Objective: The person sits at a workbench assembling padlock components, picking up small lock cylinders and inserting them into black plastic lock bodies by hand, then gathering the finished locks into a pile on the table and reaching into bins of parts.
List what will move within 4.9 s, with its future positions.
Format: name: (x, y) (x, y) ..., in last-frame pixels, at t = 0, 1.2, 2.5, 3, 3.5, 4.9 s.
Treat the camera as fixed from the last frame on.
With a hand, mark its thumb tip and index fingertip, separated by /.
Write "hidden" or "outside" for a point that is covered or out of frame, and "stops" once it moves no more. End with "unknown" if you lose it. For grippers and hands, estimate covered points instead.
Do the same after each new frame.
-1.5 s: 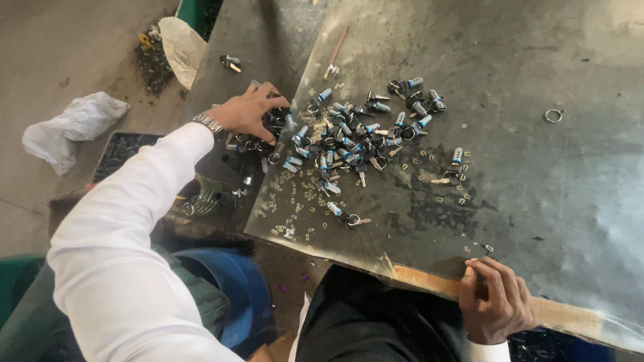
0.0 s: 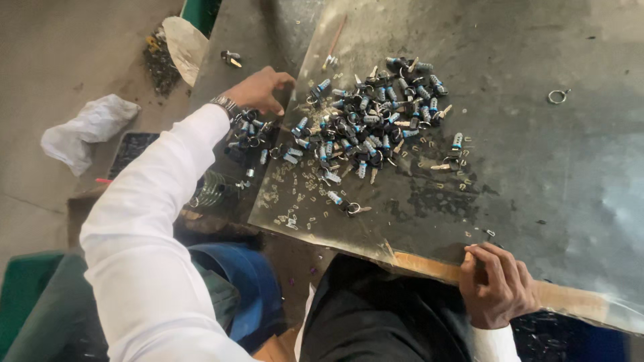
handful of lock cylinders with keys: (248, 129) (267, 134) hidden hidden hidden hidden
handful of lock cylinders with keys: hidden hidden (265, 135) (272, 120) (270, 112) hidden
left hand: (282, 112)/(294, 80) (257, 150)/(280, 118) (265, 154)/(248, 102) (271, 137)/(278, 110) (270, 100)/(276, 95) (285, 59)/(280, 51)

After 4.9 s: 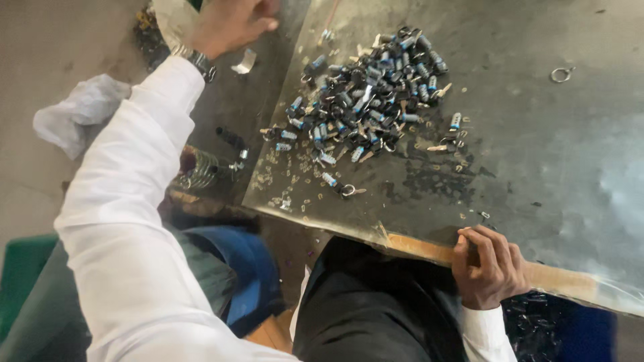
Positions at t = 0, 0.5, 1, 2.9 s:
left hand: (277, 29)/(271, 21) (246, 62)/(263, 57) (245, 6)/outside unknown
right hand: (466, 233)/(464, 235) (464, 226)/(461, 224) (464, 222)/(462, 221) (458, 232)/(460, 229)

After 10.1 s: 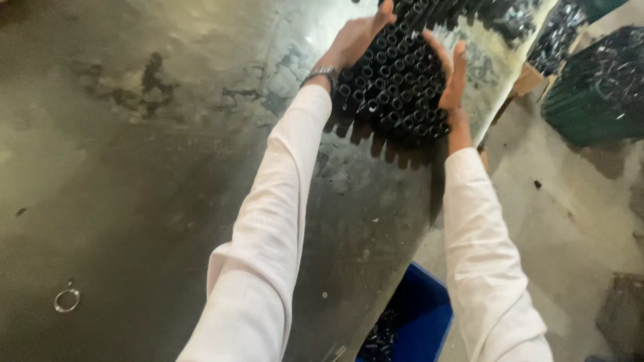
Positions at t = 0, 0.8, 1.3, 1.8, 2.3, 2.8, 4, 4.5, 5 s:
bunch of black plastic lock bodies: (394, 82) (349, 192) (261, 338) outside outside outside outside outside outside
left hand: outside/(417, 2) (365, 64)/(381, 68) (271, 155)/(319, 132) (38, 354)/(180, 250) outside/(111, 306) outside/(113, 285) outside unknown
right hand: (466, 32)/(417, 20) (422, 99)/(374, 74) (357, 177)/(317, 132) (201, 337)/(177, 250) outside/(137, 293) outside/(159, 279) outside/(176, 284) (286, 353)/(265, 262) outside

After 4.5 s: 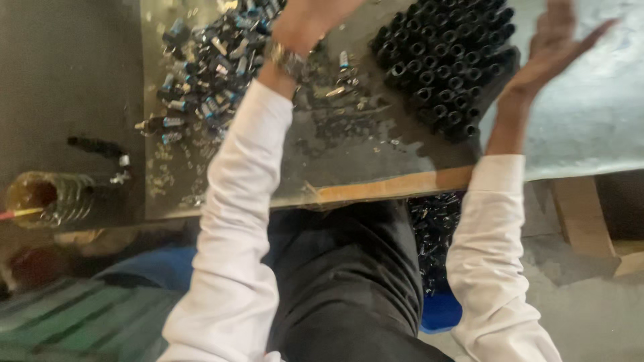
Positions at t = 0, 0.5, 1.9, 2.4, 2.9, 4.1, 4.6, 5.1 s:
silver and blue lock cylinder with key: (344, 62) hidden (366, 213) (350, 221) (347, 215) (346, 256) (321, 267) (335, 256)
right hand: (606, 24)/outside (505, 143)/(505, 124) (358, 206)/(363, 197) (353, 211)/(343, 207) (349, 207)/(337, 204) (340, 255)/(355, 240) unknown

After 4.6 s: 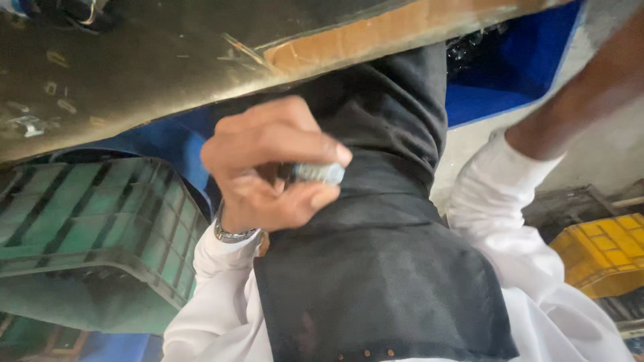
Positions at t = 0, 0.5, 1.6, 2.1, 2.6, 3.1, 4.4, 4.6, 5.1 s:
silver and blue lock cylinder with key: (316, 173) (335, 137) (348, 136) (378, 132) hidden hidden hidden hidden hidden
silver and blue lock cylinder with key: outside outside outside outside outside (213, 121) (382, 70) (384, 66) (391, 49)
black plastic lock body: hidden hidden (389, 127) (405, 127) hidden hidden hidden hidden hidden
left hand: (332, 186)/(328, 152) (348, 149)/(354, 121) (333, 140)/(337, 136) (359, 150)/(362, 137) (82, 10)/outside (244, 126)/(193, 92) unknown

